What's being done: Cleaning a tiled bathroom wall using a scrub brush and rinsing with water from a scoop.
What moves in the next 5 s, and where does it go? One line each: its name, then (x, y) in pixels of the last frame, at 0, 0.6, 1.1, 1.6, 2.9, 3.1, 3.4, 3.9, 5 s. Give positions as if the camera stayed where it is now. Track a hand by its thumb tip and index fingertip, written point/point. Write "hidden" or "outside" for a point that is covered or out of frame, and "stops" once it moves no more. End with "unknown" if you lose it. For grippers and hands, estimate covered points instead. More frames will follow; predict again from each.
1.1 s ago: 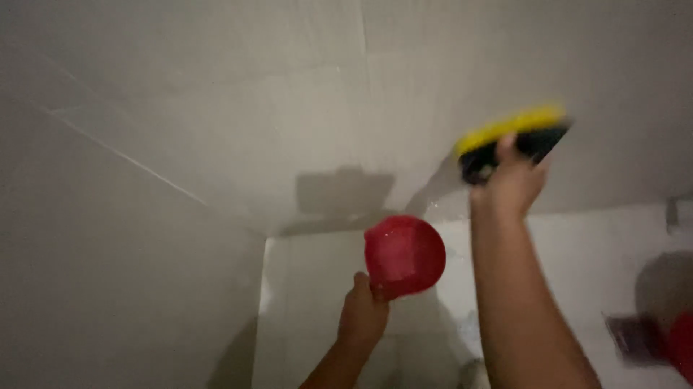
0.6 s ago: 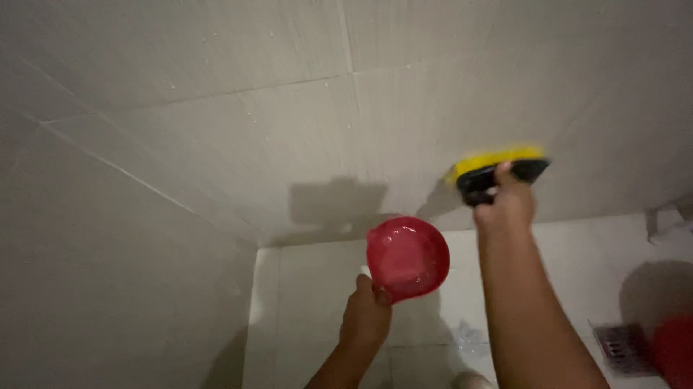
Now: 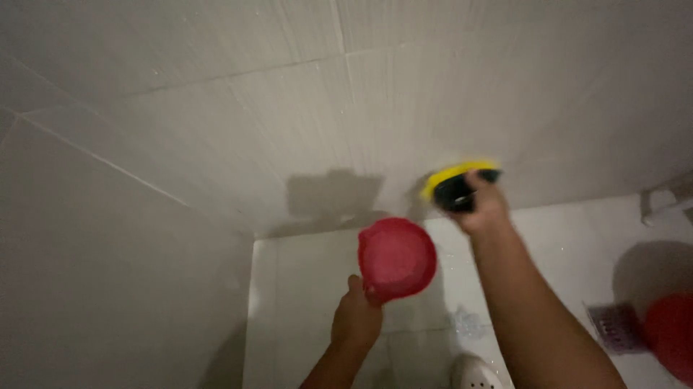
yellow-bristled black scrub brush: (460, 186) (398, 258) (389, 187) (375, 190) (363, 164) (376, 155) (387, 162) (383, 176) (365, 269)
red plastic water scoop: (397, 257) (405, 256) (375, 258) (374, 265) (366, 258) (360, 257) (358, 264) (365, 262) (374, 275)
left hand: (373, 287)/(368, 292) (384, 307)/(376, 295) (366, 296)/(358, 295) (363, 301)/(354, 299) (359, 300)/(346, 292) (350, 296)/(344, 297) (346, 304)/(339, 303) (351, 306)/(342, 301) (361, 329)/(342, 310)
right hand: (468, 179)/(463, 179) (392, 248)/(397, 250) (379, 197)/(401, 171) (365, 204)/(382, 176) (351, 186)/(376, 154) (362, 171)/(390, 137) (376, 178)/(399, 146) (373, 192)/(396, 161) (357, 254)/(362, 256)

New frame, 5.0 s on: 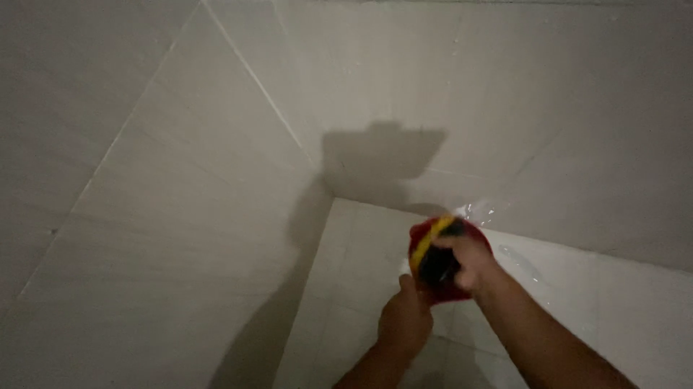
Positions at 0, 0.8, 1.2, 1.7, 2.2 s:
yellow-bristled black scrub brush: (437, 251) (521, 133) (443, 187) (423, 247) (479, 137)
red plastic water scoop: (450, 258) (429, 245) (429, 248) (429, 240) (425, 237)
left hand: (423, 303)/(407, 280) (409, 284)/(397, 272) (408, 290)/(398, 275) (409, 290)/(391, 264) (401, 284)/(390, 270)
right hand: (436, 235)/(436, 238) (486, 146)/(542, 123) (431, 203)/(455, 178) (422, 231)/(419, 236) (468, 153)/(504, 118)

